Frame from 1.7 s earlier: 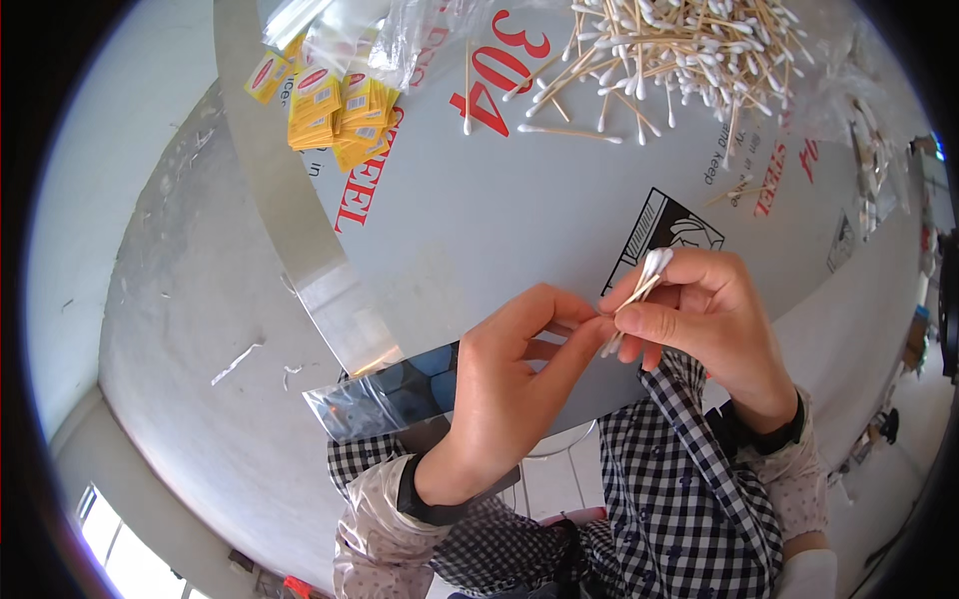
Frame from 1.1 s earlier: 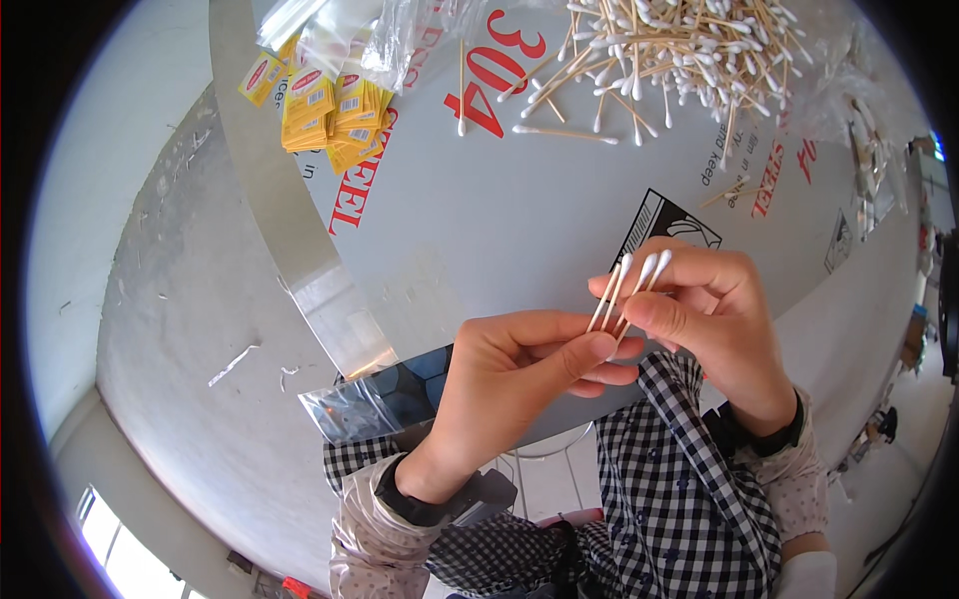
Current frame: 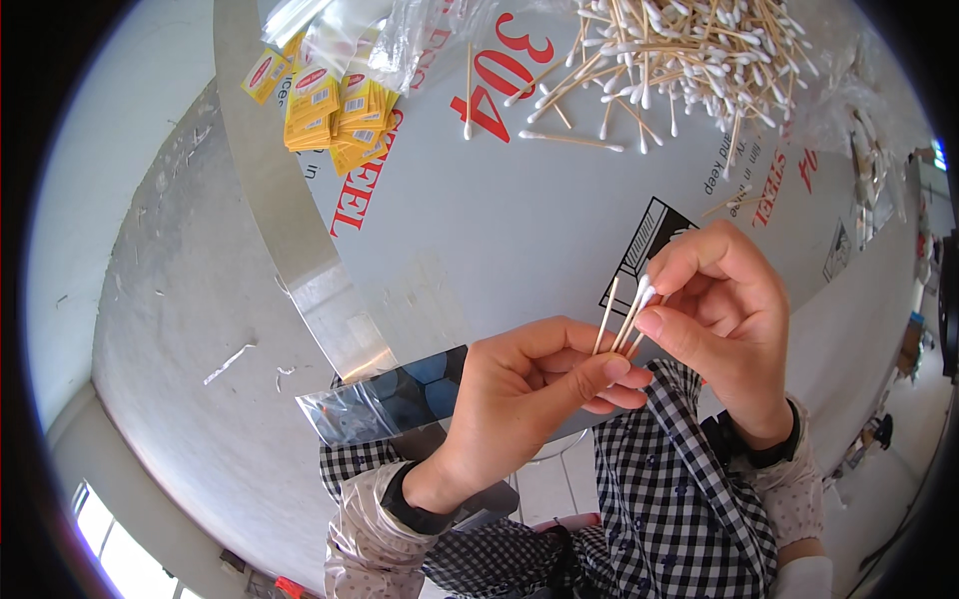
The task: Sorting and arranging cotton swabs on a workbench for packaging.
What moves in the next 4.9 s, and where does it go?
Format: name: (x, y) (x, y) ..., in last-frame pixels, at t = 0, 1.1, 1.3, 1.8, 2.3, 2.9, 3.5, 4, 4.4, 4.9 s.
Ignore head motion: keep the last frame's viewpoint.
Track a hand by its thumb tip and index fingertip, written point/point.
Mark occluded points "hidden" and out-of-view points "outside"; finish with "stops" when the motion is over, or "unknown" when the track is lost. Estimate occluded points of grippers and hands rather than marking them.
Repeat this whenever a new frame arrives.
small bunch of cotton swabs: (625, 322) (616, 320) (606, 316) (604, 313) (603, 309) (591, 302) (619, 316) (617, 323) (609, 330) (600, 340)
left hand: (615, 356)/(622, 350) (605, 351)/(611, 345) (599, 345)/(609, 338) (601, 343)/(608, 334) (601, 341)/(612, 334) (584, 326)/(601, 317) (599, 339)/(621, 327) (591, 333)/(623, 331) (594, 336)/(627, 341) (596, 339)/(618, 344)
right hand: (647, 310)/(668, 280) (677, 304)/(686, 269) (710, 261)/(707, 237) (714, 259)/(722, 241) (718, 273)/(737, 258) (733, 241)/(719, 215) (641, 302)/(631, 286) (644, 312)/(640, 300) (650, 320)/(635, 298) (621, 324)/(612, 311)

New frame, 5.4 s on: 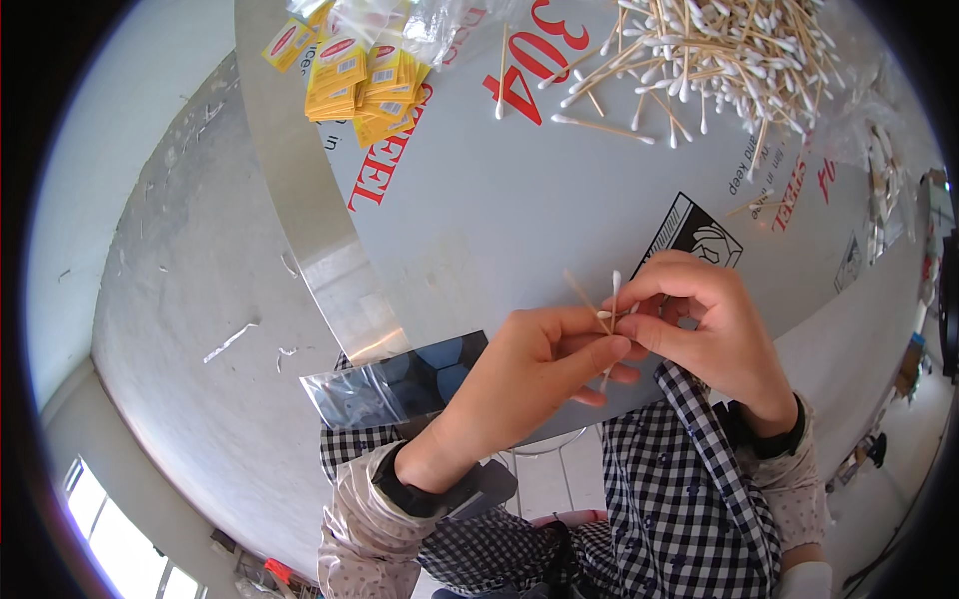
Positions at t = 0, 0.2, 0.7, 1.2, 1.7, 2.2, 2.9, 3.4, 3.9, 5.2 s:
small bunch of cotton swabs: (611, 323) (617, 313) (633, 317) (606, 288) (549, 259) (637, 321) (794, 249) (772, 233) (674, 348) (741, 267)
single wooden cotton swab: (602, 127) (602, 127) (602, 127) (602, 127) (601, 288) hidden hidden hidden hidden hidden
left hand: (624, 343)/(633, 335) (618, 339)/(627, 325) (608, 322)/(617, 282) (599, 319)/(611, 312) (559, 286)/(574, 284) (609, 338)/(631, 318) (600, 272)/(564, 219) (619, 161)/(605, 162) (611, 351)/(623, 336) (551, 252)/(570, 221)
right hand: (632, 323)/(621, 310) (636, 315)/(630, 302) (633, 309)/(635, 296) (674, 208)/(673, 193) (619, 287)/(629, 267) (599, 361)/(555, 289) (770, 245)/(702, 251) (762, 228)/(721, 235) (662, 316)/(647, 282) (718, 256)/(699, 265)

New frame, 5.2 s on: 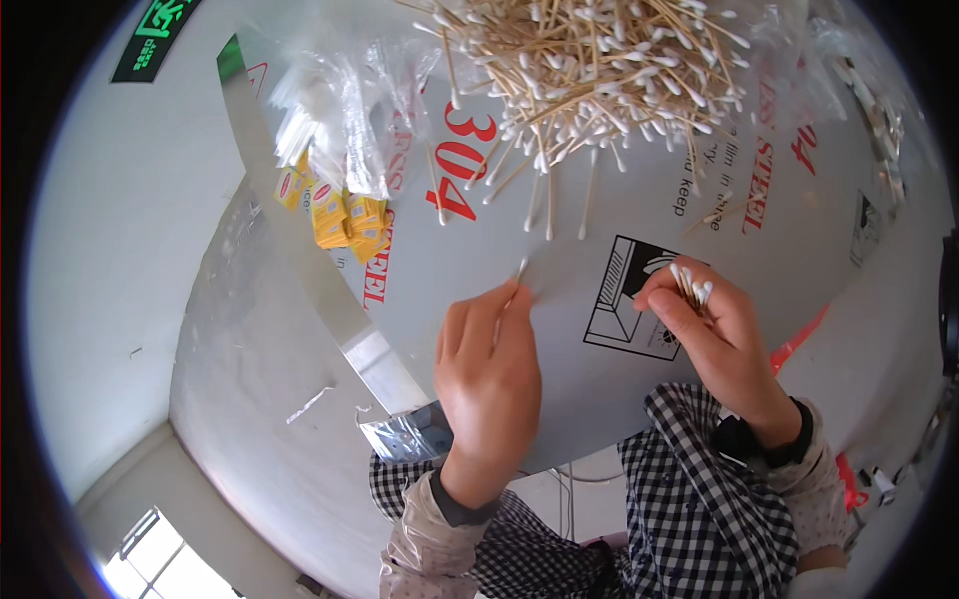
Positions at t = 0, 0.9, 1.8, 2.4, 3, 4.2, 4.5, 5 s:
small bunch of cotton swabs: (692, 292) (741, 293) (674, 395) (683, 384) (682, 365) (846, 529) (822, 542) (796, 527)
single wooden cotton swab: (508, 301) (534, 334) (571, 374) (591, 388) (589, 384) (881, 445) hidden hidden
left hand: (516, 316)/(521, 290) (534, 339)/(533, 323) (583, 379)/(574, 353) (568, 390)/(548, 371) (547, 368)/(567, 373) (853, 473)/(876, 428) (818, 255)/(801, 222) (689, 203)/(672, 193)
right hand: (660, 290)/(650, 300) (693, 302)/(693, 294) (638, 360)/(625, 349) (618, 402)/(625, 404) (624, 388)/(617, 395) (831, 528)/(820, 534) (809, 541)/(797, 548) (777, 528)/(769, 535)

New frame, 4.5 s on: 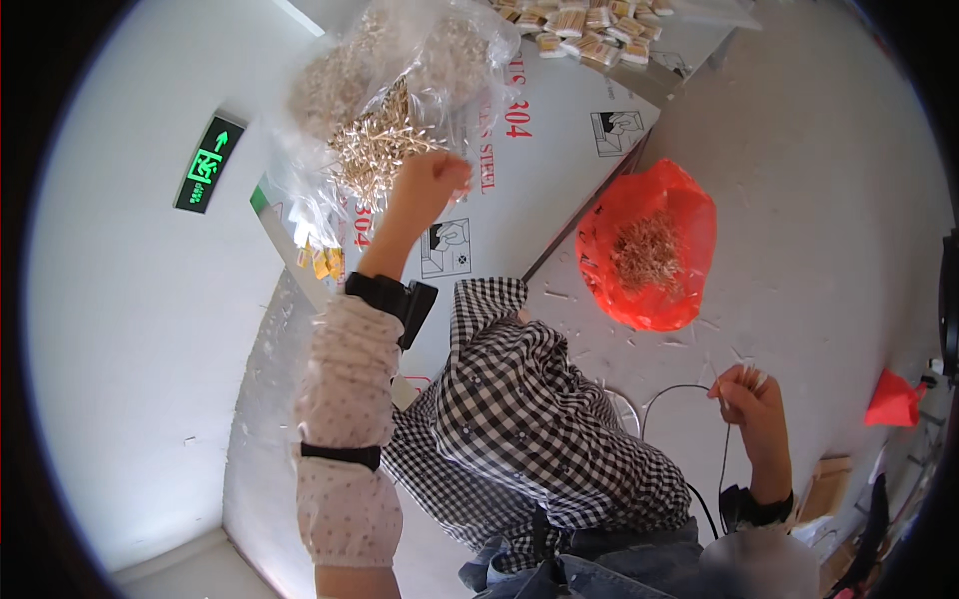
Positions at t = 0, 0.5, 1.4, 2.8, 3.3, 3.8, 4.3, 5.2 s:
small bunch of cotton swabs: (749, 379) (715, 384) (701, 382) (709, 371) (487, 503) (454, 527) (452, 557) (415, 555)
left hand: (465, 176)/(465, 170) (475, 202)/(465, 202) (488, 176)/(484, 176) (644, 406)/(639, 367) (456, 503)/(455, 493) (448, 536)/(437, 525) (463, 562)/(453, 552) (419, 557)/(410, 543)
right hand: (722, 382)/(714, 396) (688, 392)/(681, 402) (674, 390)/(669, 398) (704, 385)/(678, 414) (470, 517)/(472, 530) (444, 545)/(451, 552) (446, 579)/(459, 594) (431, 569)/(421, 552)

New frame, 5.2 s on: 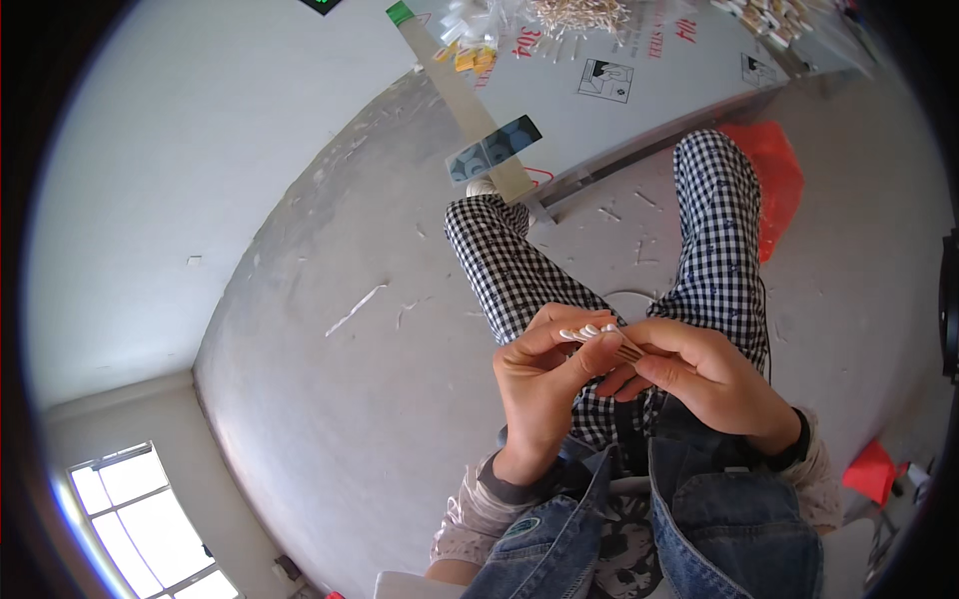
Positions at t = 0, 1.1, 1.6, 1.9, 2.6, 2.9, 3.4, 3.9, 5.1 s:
small bunch of cotton swabs: (605, 338) (654, 334) (679, 347) (738, 379) (693, 430) (658, 415) (758, 494) (839, 549) hidden
left hand: (607, 345)/(604, 318) (500, 399)/(500, 409) (628, 403)/(628, 421) unknown
right hand: (642, 352)/(607, 339) (667, 348)/(664, 348) (693, 370)/(688, 370) (741, 393)/(731, 399) (700, 420)/(687, 414) (663, 402)/(656, 392) (760, 492)/(766, 479) (840, 547)/(845, 540) unknown

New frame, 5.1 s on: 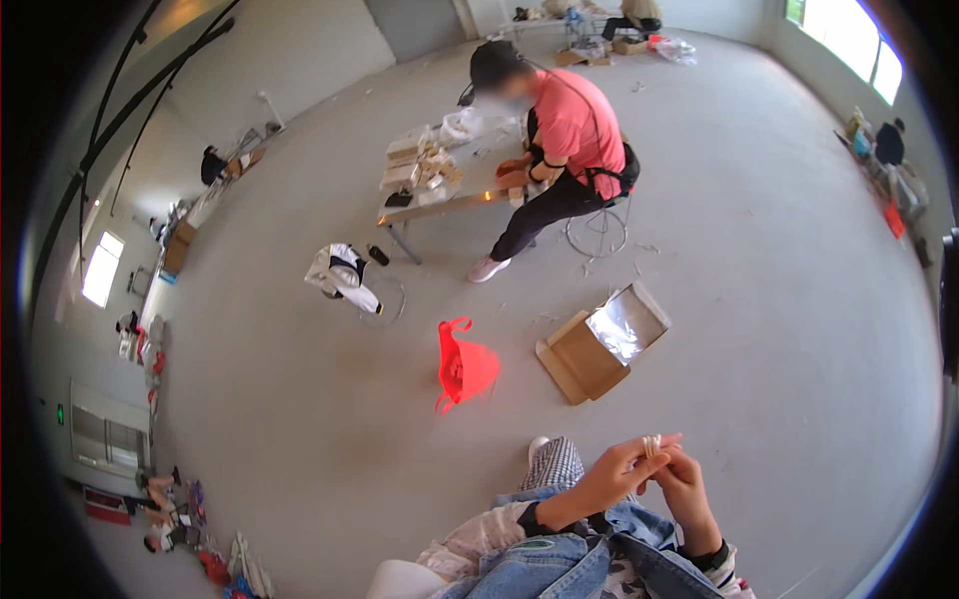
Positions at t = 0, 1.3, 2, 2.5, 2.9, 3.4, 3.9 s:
small bunch of cotton swabs: (650, 448) (397, 245) (475, 151) (496, 166) stops
left hand: (661, 454)/(674, 442) (403, 232)/(413, 226) (477, 148)/(484, 149) (497, 166)/(501, 167) stops
right hand: (652, 459)/(640, 463) (409, 241)/(407, 250) (491, 149)/(492, 151) (498, 162)/(498, 160) (497, 162)/(499, 160) (501, 162)/(502, 161) (506, 163)/(505, 164)

